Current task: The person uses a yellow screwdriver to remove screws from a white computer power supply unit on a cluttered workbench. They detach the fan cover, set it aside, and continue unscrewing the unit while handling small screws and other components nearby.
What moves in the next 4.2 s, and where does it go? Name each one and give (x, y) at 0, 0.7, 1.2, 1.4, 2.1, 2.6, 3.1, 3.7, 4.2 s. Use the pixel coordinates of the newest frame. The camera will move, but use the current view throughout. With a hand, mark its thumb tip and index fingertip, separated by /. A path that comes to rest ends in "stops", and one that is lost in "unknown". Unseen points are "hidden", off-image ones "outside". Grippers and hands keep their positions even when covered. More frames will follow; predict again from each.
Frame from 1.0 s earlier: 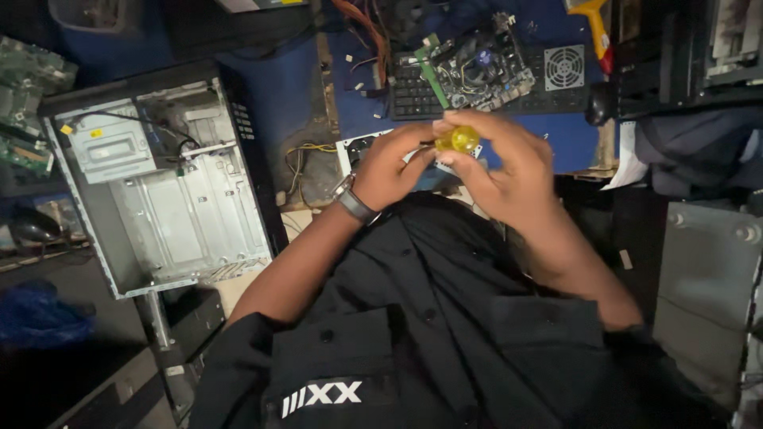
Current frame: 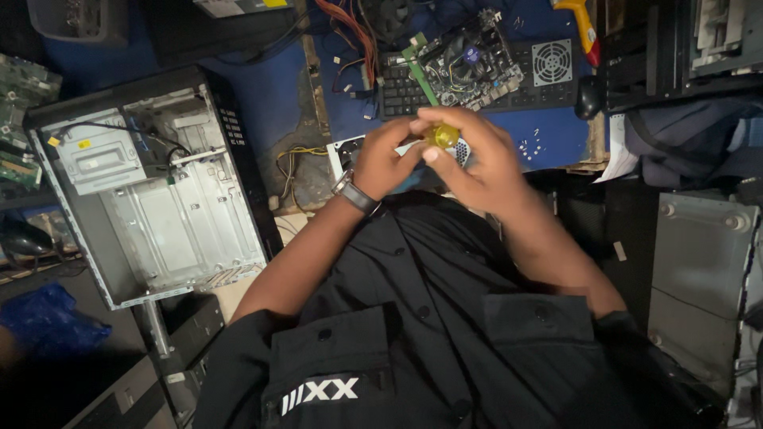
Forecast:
yellow screwdriver: (440, 136) (434, 134) (423, 149) (404, 167) (442, 149) (426, 131) (423, 130) (378, 148) (376, 167)
white power supply unit: (355, 153) (379, 153) (382, 153) (346, 152) (355, 150) (349, 151) (348, 149) (388, 147) (388, 147)
left hand: (427, 144)/(425, 126) (369, 165)/(372, 131) (376, 165)/(374, 132) (395, 166)/(392, 126) (420, 151)/(429, 133) (419, 141)/(423, 131) (419, 137)/(420, 121) (414, 155)/(409, 147) (415, 170)/(409, 162)
right hand: (430, 152)/(427, 116) (455, 110)/(442, 127) (421, 153)/(411, 147) (408, 138)/(407, 157) (404, 134)/(423, 145) (427, 146)/(420, 110) (435, 141)/(418, 96) (450, 148)/(437, 149) (434, 167)/(427, 163)

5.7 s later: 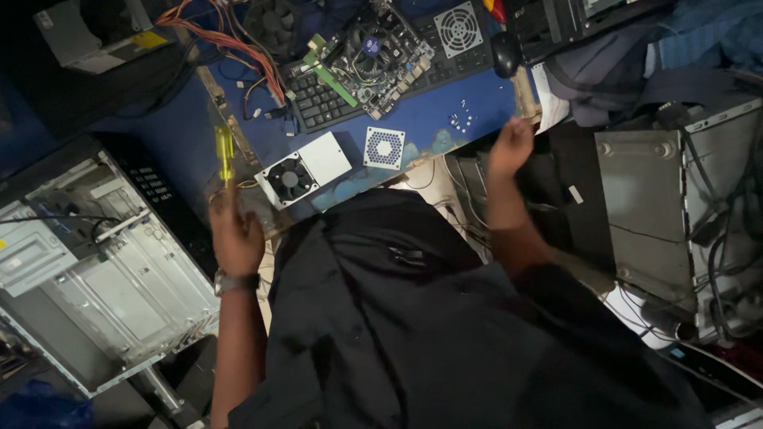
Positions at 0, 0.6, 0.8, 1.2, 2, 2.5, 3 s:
yellow screwdriver: (227, 164) (235, 138) (245, 152) (277, 186) (247, 168) (328, 152) (346, 146)
white power supply unit: (304, 170) (302, 165) (300, 168) (308, 177) (291, 188) (245, 202) (245, 202)
left hand: (251, 214)/(230, 176) (278, 197)/(254, 165) (283, 203)/(252, 169) (293, 218)/(269, 199) (255, 211)/(240, 190) (316, 169)/(317, 149) (335, 167)/(339, 151)
right hand: (509, 118)/(515, 111) (379, 159)/(378, 146) (332, 173)/(331, 119) (346, 188)/(322, 133) (326, 181)/(317, 137) (315, 174)/(296, 140) (330, 169)/(315, 137)

